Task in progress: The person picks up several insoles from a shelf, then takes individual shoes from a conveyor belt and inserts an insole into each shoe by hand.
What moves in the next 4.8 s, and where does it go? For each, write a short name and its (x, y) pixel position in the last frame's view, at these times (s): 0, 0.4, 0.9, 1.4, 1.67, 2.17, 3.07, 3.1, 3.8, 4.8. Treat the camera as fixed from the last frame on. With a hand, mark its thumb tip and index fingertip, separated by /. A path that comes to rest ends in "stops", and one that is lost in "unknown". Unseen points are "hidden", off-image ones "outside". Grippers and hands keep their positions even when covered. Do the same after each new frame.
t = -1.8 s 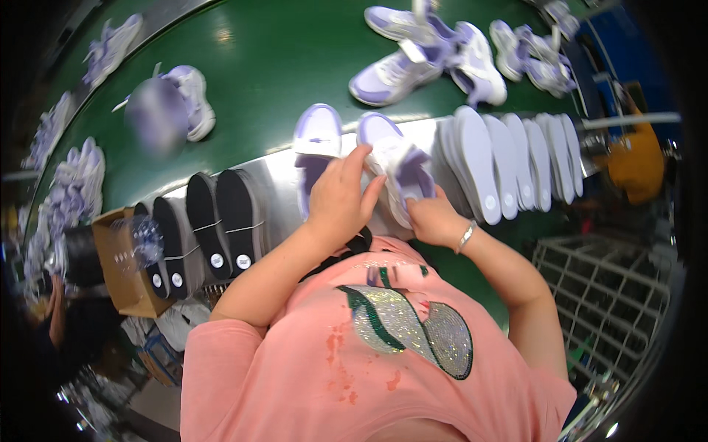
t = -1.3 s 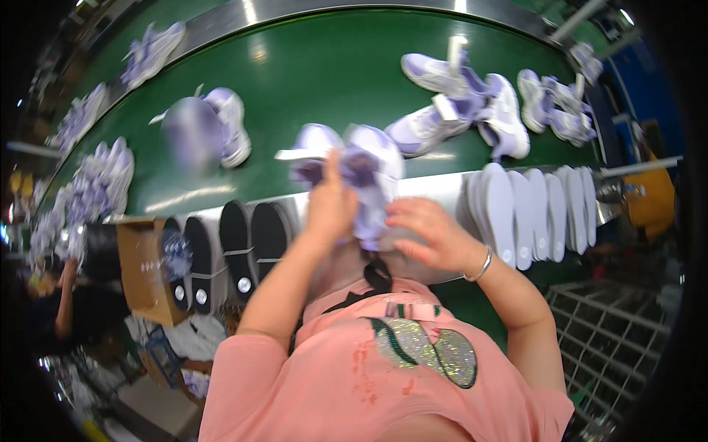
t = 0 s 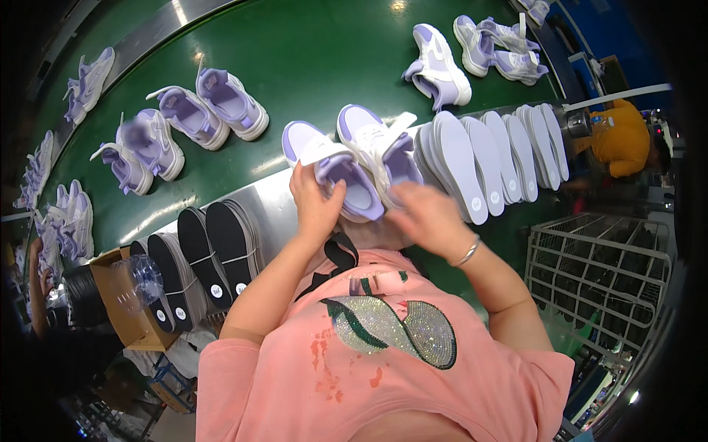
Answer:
white and purple sneaker: (330, 171) (337, 173) (334, 174) (339, 176) (338, 173) (338, 171) (361, 171) (361, 172) (373, 159) (373, 159)
white and purple sneaker: (379, 149) (379, 149) (379, 149) (379, 149) (379, 149) (379, 149) (379, 149) (379, 149) (416, 168) (413, 172)
pale lavender insole: (459, 164) (464, 158) (360, 189) (371, 196) hidden hidden (392, 200) (394, 197) (431, 175) (431, 175)
pale lavender insole: hidden hidden hidden hidden hidden hidden (505, 167) (505, 167) (506, 153) (456, 206)
left hand: (342, 182)/(318, 158) (330, 143)/(326, 140) (340, 157)/(332, 148) (345, 175)/(331, 153) (345, 181)/(334, 158) (347, 179)/(337, 156) (352, 150)/(349, 150) (348, 152)/(346, 150) (430, 155)/(415, 129) (428, 157)/(415, 148)
right hand: (401, 212)/(403, 194) (458, 172)/(472, 164) (377, 206)/(375, 200) (395, 214)/(396, 207) (364, 200)/(366, 198) (358, 192)/(348, 177) (386, 223)/(377, 204) (389, 221)/(381, 201) (497, 158)/(503, 153) (448, 202)/(452, 199)

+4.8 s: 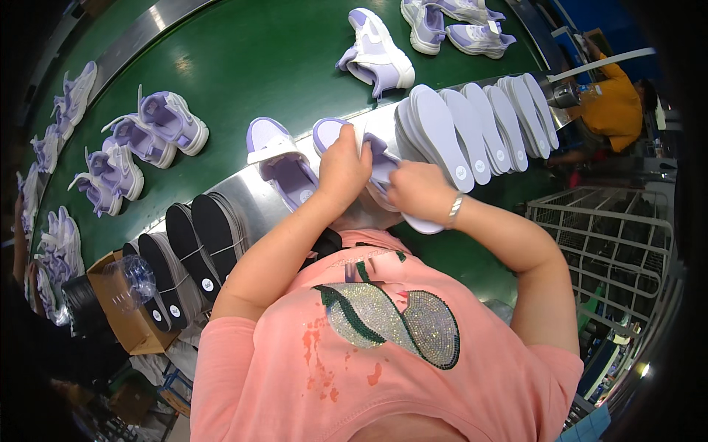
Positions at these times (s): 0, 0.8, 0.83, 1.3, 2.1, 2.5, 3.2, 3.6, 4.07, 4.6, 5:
white and purple sneaker: (281, 164) (281, 164) (281, 164) (281, 164) (281, 164) (281, 164) (246, 112) (204, 92) stops
white and purple sneaker: (356, 160) (360, 159) (360, 160) (364, 157) (375, 160) (377, 157) (307, 114) (252, 87) stops
white and purple sneaker: (377, 53) (377, 53) (377, 53) (377, 53) (377, 53) (377, 53) (377, 53) (357, 51) (387, 39) (358, 141) (363, 139)
white and purple sneaker: (424, 23) (424, 23) (424, 23) (424, 23) (424, 23) (424, 23) (424, 23) (424, 23) (420, 15) (398, 106) (431, 110)
pale lavender insole: (400, 193) (380, 171) (379, 171) (385, 172) (396, 174) (397, 168) (318, 133) (258, 89) (258, 89) (258, 89) hidden
left hand: (365, 144)/(350, 136) (367, 142)/(355, 135) (369, 143)/(357, 134) (373, 139)/(359, 131) (365, 148)/(355, 139) (382, 139)/(363, 126) (286, 120)/(262, 90) (319, 136)/(304, 115) (342, 165)/(334, 148) (364, 152)/(349, 122) (354, 149)/(349, 124)
right hand: (395, 189)/(402, 185) (386, 184)/(389, 181) (386, 183)/(389, 181) (387, 178)/(390, 177) (425, 160)/(420, 147) (417, 202)/(410, 197) (379, 118)/(372, 98) (363, 82)/(373, 47) (406, 50)/(411, 48) (402, 168)/(406, 162) (368, 142)/(360, 135)

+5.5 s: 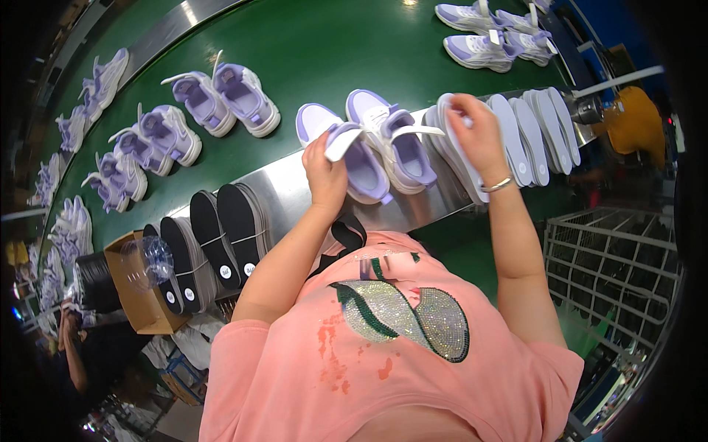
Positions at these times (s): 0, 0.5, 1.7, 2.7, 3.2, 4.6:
white and purple sneaker: (342, 152) (346, 153) (349, 149) (357, 149) (361, 154) (384, 113)
white and purple sneaker: (391, 140) (391, 140) (391, 140) (391, 140) (391, 140) (441, 121)
pale lavender insole: (467, 144) (477, 114) hidden hidden (381, 170) (390, 135)
left hand: (339, 151)/(331, 132) (344, 123)/(340, 125) (356, 146)/(346, 129) (356, 146)/(351, 128) (353, 159)/(340, 143) (425, 133)/(425, 91)
right hand: (440, 118)/(449, 109) (470, 146)/(482, 142) (372, 175)/(371, 170) (388, 184)/(383, 177) (401, 149)/(391, 140) (459, 163)/(460, 148)

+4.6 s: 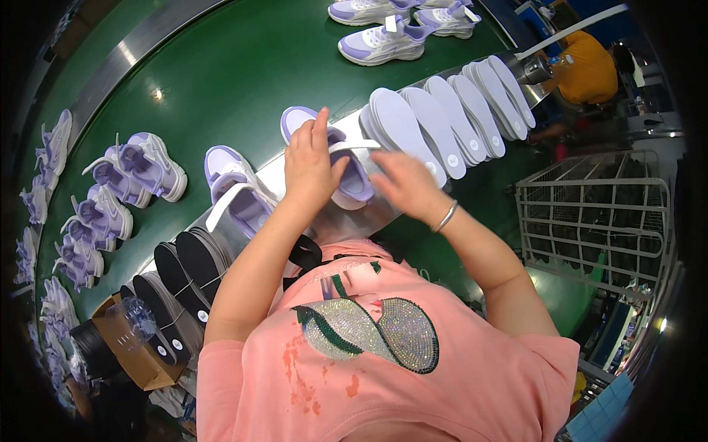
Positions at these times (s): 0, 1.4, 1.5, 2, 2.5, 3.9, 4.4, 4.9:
white and purple sneaker: (327, 157) (329, 161) (329, 160) (331, 158) (333, 157) (348, 152) (356, 154) (354, 152)
pale lavender insole: (436, 133) (360, 167) (352, 164) hidden hidden (369, 159) (375, 170) hidden
left hand: (333, 155)/(320, 112) (328, 143)/(313, 140) (328, 145)/(313, 140) (331, 144)/(315, 137) (336, 142)/(320, 136) (336, 131)/(332, 133) (335, 125)/(340, 135) (369, 155)/(364, 144)
right hand: (379, 178)/(379, 159) (388, 187)/(388, 179) (372, 184)/(374, 179) (361, 176)/(363, 176) (362, 172)/(365, 170) (382, 186)/(385, 182) (357, 138)/(355, 135) (395, 148)/(391, 144)

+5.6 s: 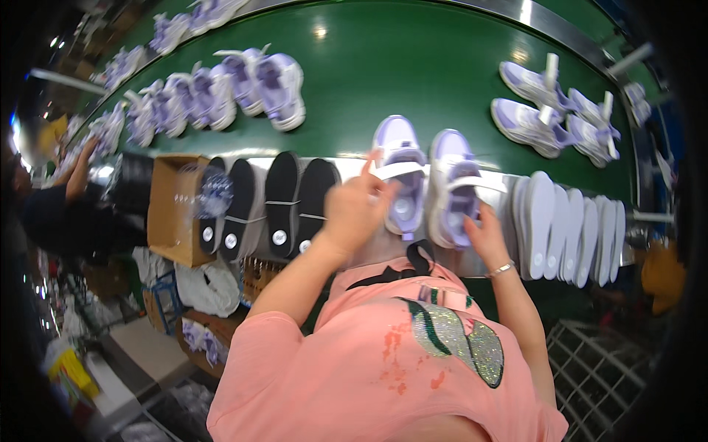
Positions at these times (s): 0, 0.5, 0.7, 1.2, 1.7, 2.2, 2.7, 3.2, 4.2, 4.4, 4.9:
white and purple sneaker: (399, 177) (367, 74) (357, 55) (344, 70) stops
white and purple sneaker: (454, 188) (408, 103) (400, 71) (387, 80) stops
white and purple sneaker: (530, 127) (530, 127) (526, 126) (513, 126) (456, 186) (464, 195) (465, 197) (460, 194) (464, 194) (465, 194) (469, 205)
white and purple sneaker: (535, 87) (535, 87) (535, 87) (532, 82) (500, 162) (521, 193) stops
pale lavender insole: hidden (544, 221) (544, 221) (544, 221) (544, 221) (547, 218) (493, 229) (485, 224) hidden hidden (482, 230)
left hand: (385, 186)/(366, 148) (378, 103)/(366, 65) (394, 99)/(386, 73) (441, 201)/(443, 181) (456, 195)/(450, 170) (468, 167)/(465, 163) (472, 181)/(466, 173) (460, 193)/(459, 170) (464, 198)/(463, 178) (462, 198)/(462, 177) (451, 208)/(453, 189)
right hand: (467, 221)/(471, 200) (518, 170)/(519, 161) (558, 142)/(560, 133) (542, 120)/(542, 118) (473, 211)/(484, 207) (537, 226)/(551, 225) (501, 255)/(504, 254) (486, 249)/(494, 238) (463, 209)/(461, 193) (472, 230)/(470, 224) (508, 218)/(505, 201)

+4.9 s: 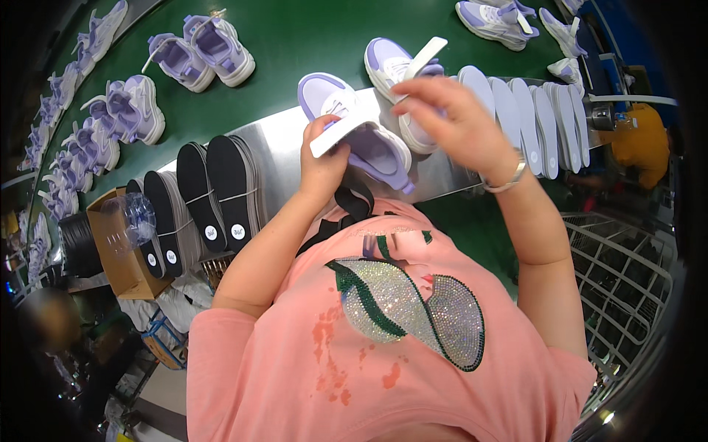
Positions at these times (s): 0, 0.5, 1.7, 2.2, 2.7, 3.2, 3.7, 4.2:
white and purple sneaker: (354, 130) (361, 115) (341, 100) stops
white and purple sneaker: (400, 86) (400, 86) (415, 113) (403, 110) (406, 112) (410, 113) (411, 113) (423, 118)
pale lavender insole: (377, 152) (383, 133) (365, 118) stops
pale lavender insole: hidden (509, 126) (522, 117) (425, 121) (427, 122) (433, 126) (438, 131) (444, 136)
left hand: (343, 142)/(337, 120) (366, 105)/(362, 97) (420, 91)/(405, 84) (416, 97)/(404, 88) (418, 98)/(405, 90) (418, 99)/(407, 92) (422, 97)/(409, 91) (414, 105)/(402, 98)
right hand: (398, 127)/(389, 108) (391, 175)/(386, 166) (513, 127)/(525, 129) (433, 145)/(435, 140) (440, 148)/(440, 143) (429, 143)/(434, 145) (437, 145)/(439, 145) (455, 139)/(448, 125)

